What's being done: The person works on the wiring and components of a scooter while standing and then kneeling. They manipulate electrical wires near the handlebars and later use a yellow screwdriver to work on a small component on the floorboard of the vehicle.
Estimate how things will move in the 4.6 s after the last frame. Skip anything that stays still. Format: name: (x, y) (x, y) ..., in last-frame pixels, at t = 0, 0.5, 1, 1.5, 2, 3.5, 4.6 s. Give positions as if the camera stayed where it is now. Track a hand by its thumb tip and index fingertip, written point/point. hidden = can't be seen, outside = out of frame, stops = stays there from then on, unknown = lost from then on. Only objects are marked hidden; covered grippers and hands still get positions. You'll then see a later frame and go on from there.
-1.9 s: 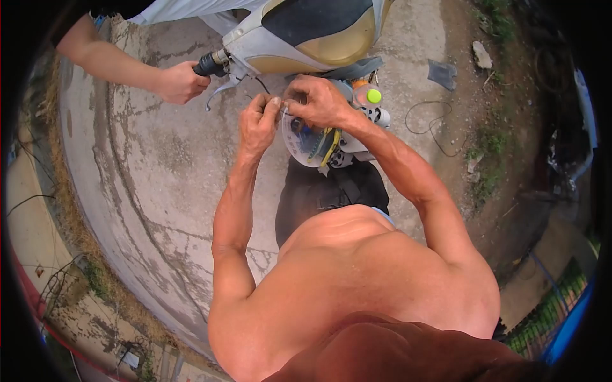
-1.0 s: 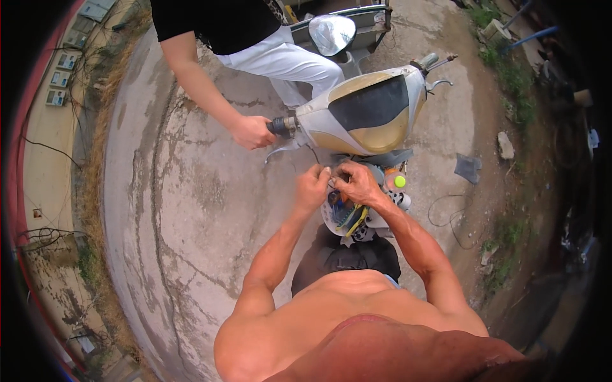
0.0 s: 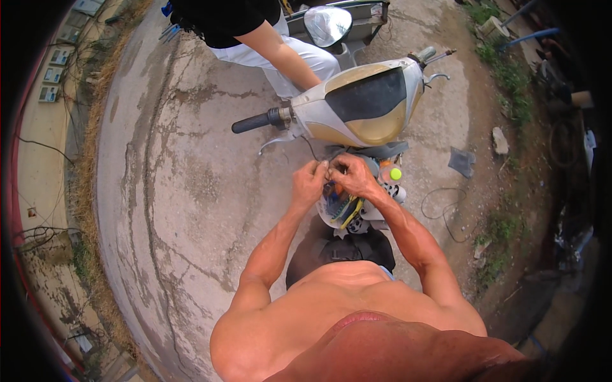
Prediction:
left hand: (326, 163)/(322, 172) (332, 187)/(327, 193) (340, 198)/(334, 200) (337, 198)/(332, 201) (335, 197)/(329, 200) (317, 173)/(317, 174) (332, 165)/(334, 163)
right hand: (333, 173)/(335, 170) (346, 168)/(347, 167) (344, 170)/(345, 168) (341, 171)/(343, 169) (340, 172)/(341, 168) (346, 167)/(343, 166) (338, 169)/(338, 170)

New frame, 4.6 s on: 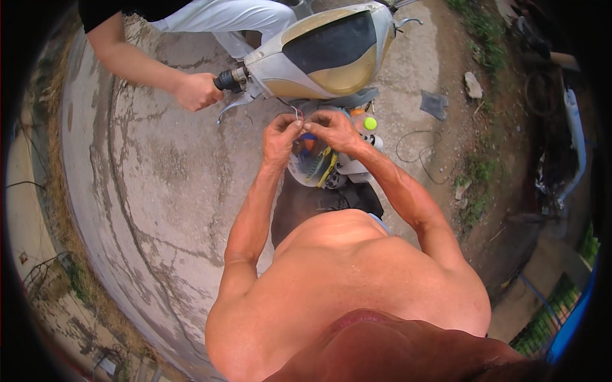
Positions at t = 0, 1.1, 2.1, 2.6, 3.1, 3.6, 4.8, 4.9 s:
thin electrical wires with black sleeve: (296, 113) (289, 116) (299, 118) (299, 118) (297, 120) (291, 127) (297, 119) (298, 118)
roll of black electrical tape: hidden hidden (292, 140) (292, 144) (299, 133) (302, 152) hidden hidden
left hand: (299, 122)/(300, 119) (286, 125)/(288, 124) (294, 146)/(289, 139) (294, 149)/(291, 139) (304, 143)/(296, 144) (294, 160)/(296, 148) (306, 132)/(310, 132) (307, 130)/(310, 131)
right hand: (306, 125)/(306, 127) (312, 118)/(310, 118) (313, 127)/(310, 125) (308, 140)/(309, 136) (310, 137)/(314, 134) (310, 144)/(313, 140) (317, 134)/(314, 128) (317, 135)/(315, 128)

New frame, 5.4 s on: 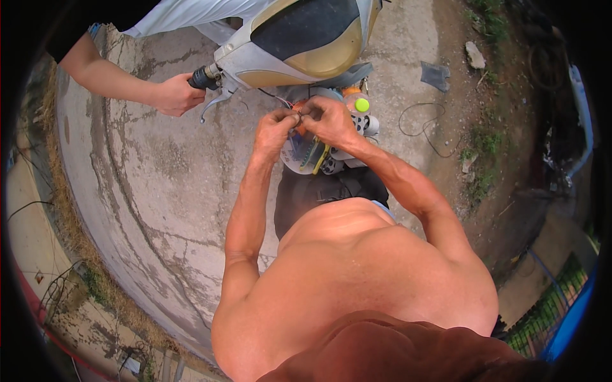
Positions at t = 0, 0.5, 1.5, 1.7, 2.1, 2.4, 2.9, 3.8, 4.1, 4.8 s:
roll of black electrical tape: hidden hidden hidden hidden hidden hidden hidden (293, 99) (294, 108) (309, 117)
left hand: (295, 116)/(299, 117) (293, 114)/(296, 119) (285, 109)/(284, 112) (288, 108)/(287, 112) (283, 107)/(283, 108) (294, 119)/(289, 109) (295, 130)/(284, 109) (296, 117)/(292, 109) (290, 118)/(286, 114) (201, 82)/(197, 64)

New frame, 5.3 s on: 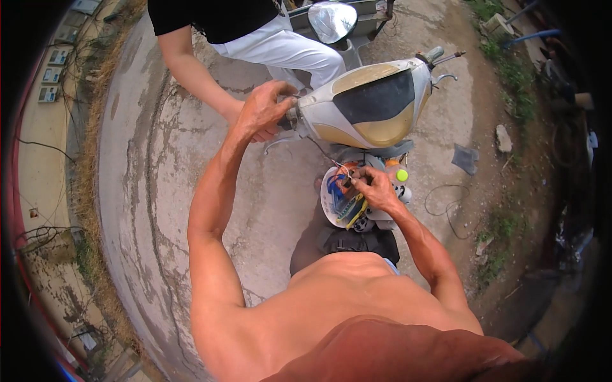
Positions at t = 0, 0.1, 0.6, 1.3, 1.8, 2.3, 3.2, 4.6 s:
thin electrical wires with black sleeve: (339, 165) (340, 165) (337, 165) (335, 161) (333, 162) (334, 166) (331, 170) (326, 170)
roll of black electrical tape: (359, 177) (360, 175) (358, 176) hidden hidden hidden hidden (329, 198)
left hand: (291, 99)/(291, 90) (285, 104)/(288, 92) (262, 131)/(259, 120) (272, 126)/(269, 111) (338, 171)/(336, 169) (332, 172)/(333, 174) (338, 182)/(334, 181) (334, 201)/(328, 197)
right hand: (356, 181)/(356, 179) (356, 181)/(357, 178) (353, 180)/(354, 179) (348, 173)/(348, 175) (348, 171)/(346, 174) (353, 180)/(352, 173) (354, 175)/(356, 171) (346, 190)/(343, 187)

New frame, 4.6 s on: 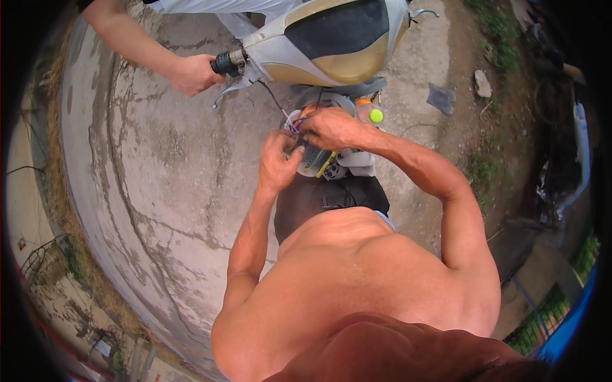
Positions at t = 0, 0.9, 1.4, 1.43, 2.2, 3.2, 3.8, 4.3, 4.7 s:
left hand: (299, 149)/(291, 145) (298, 146)/(291, 140) (301, 144)/(294, 140) (301, 145)/(293, 141) (311, 151)/(302, 150) (298, 151)/(292, 147) (305, 144)/(295, 125) (296, 146)/(287, 127) (297, 150)/(288, 132)

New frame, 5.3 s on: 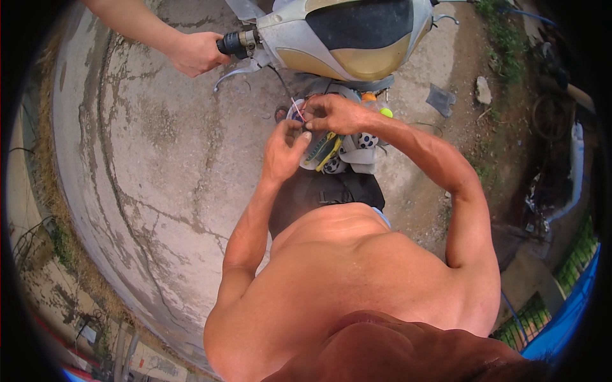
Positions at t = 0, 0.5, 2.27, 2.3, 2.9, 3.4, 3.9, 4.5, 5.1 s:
thin electrical wires with black sleeve: (297, 109) (297, 95) (302, 102) (302, 102) (307, 104) (307, 104) (306, 104) (312, 100) (309, 100)
roll of black electrical tape: (295, 135) (322, 138) hidden hidden hidden hidden hidden hidden hidden
left hand: (304, 134)/(297, 125) (335, 162)/(332, 157) (294, 114)/(292, 102) (293, 116)/(290, 104) (307, 118)/(310, 119) (309, 116)/(311, 119) (308, 118)/(310, 121) (311, 117)/(311, 111) (316, 112)/(317, 108)
right hand: (308, 128)/(311, 125) (302, 101)/(302, 101) (313, 116)/(313, 117) (313, 115)/(314, 116) (347, 102)/(347, 90) (330, 118)/(328, 104) (322, 123)/(318, 110) (323, 117)/(322, 109) (325, 118)/(321, 109)

